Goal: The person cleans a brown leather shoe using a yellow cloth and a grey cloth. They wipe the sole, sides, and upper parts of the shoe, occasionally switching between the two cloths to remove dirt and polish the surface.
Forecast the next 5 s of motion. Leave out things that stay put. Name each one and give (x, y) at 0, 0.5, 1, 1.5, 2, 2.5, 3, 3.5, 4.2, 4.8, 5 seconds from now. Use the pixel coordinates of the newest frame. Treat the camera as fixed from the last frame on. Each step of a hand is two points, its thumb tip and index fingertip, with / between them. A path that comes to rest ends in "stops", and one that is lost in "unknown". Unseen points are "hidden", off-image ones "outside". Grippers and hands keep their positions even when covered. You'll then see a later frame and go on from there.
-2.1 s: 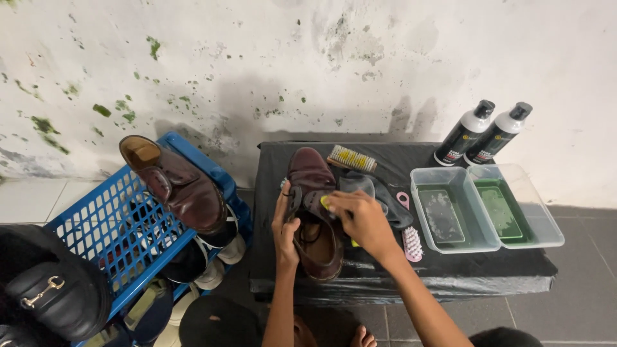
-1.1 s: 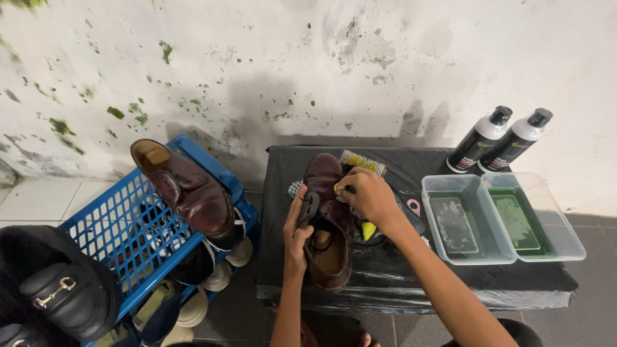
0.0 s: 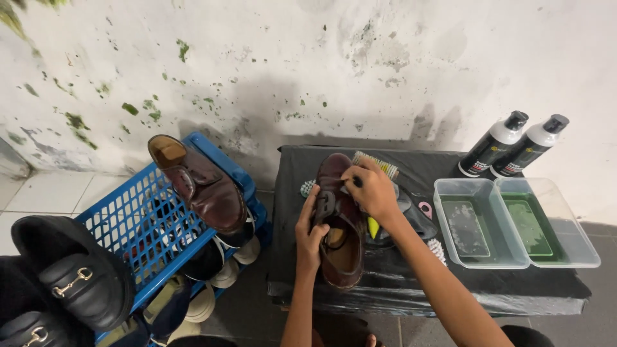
yellow and grey cloth: (380, 222) (390, 216) (378, 216) (384, 222) (367, 206) (382, 204) (393, 198) (381, 198) (376, 220) stops
left hand: (330, 221)/(318, 188) (333, 218)/(321, 186) (332, 222)/(320, 188) (332, 221)/(321, 189) (307, 217)/(319, 192) (341, 218)/(319, 189) (341, 219)/(311, 189) (341, 221)/(312, 190) (342, 221)/(307, 190) (340, 222)/(298, 193) (340, 221)/(297, 192)
right hand: (348, 180)/(345, 178) (337, 180)/(337, 174) (368, 183)/(361, 174) (349, 187)/(348, 178) (334, 172)/(325, 163) (326, 191)/(323, 188) (327, 202)/(324, 198) (329, 204)/(321, 200) (315, 208)/(311, 211) (332, 210)/(321, 211) (347, 224)/(323, 212)

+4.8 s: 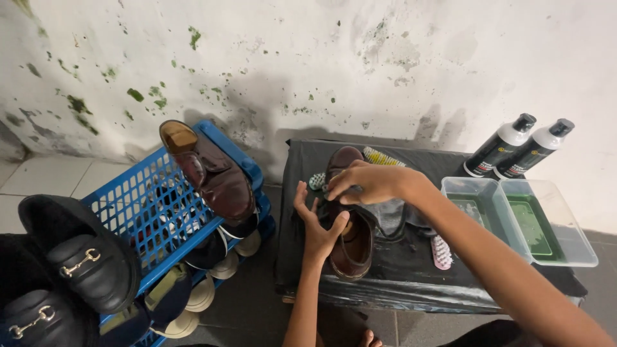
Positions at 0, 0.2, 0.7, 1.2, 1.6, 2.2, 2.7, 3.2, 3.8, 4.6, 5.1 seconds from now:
yellow and grey cloth: (386, 212) (386, 217) (384, 205) (383, 212) (383, 215) (389, 197) (392, 193) (398, 191) (402, 192) (378, 199) (388, 215)
left hand: (348, 214)/(306, 184) (348, 213)/(304, 184) (347, 214)/(309, 186) (345, 212)/(312, 183) (346, 213)/(311, 185) (346, 211)/(306, 185) (345, 211)/(307, 187) (344, 211)/(311, 189) (349, 213)/(317, 187) (347, 212)/(320, 187) (350, 214)/(325, 187)
right hand: (342, 201)/(330, 202) (356, 215)/(331, 204) (345, 179)/(319, 188) (334, 179)/(330, 184) (322, 199)/(325, 198) (310, 203)/(341, 202) (313, 191)/(338, 204) (359, 223)/(335, 205) (360, 210)/(363, 213) (344, 175)/(343, 156) (348, 191)/(342, 178)

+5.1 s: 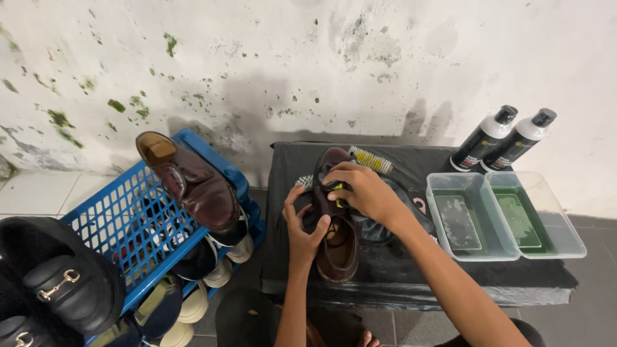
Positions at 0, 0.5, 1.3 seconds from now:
yellow and grey cloth: (368, 216) (387, 197) (382, 196)
right hand: (327, 193)/(321, 180) (383, 164)/(380, 152) (378, 212)/(373, 191)

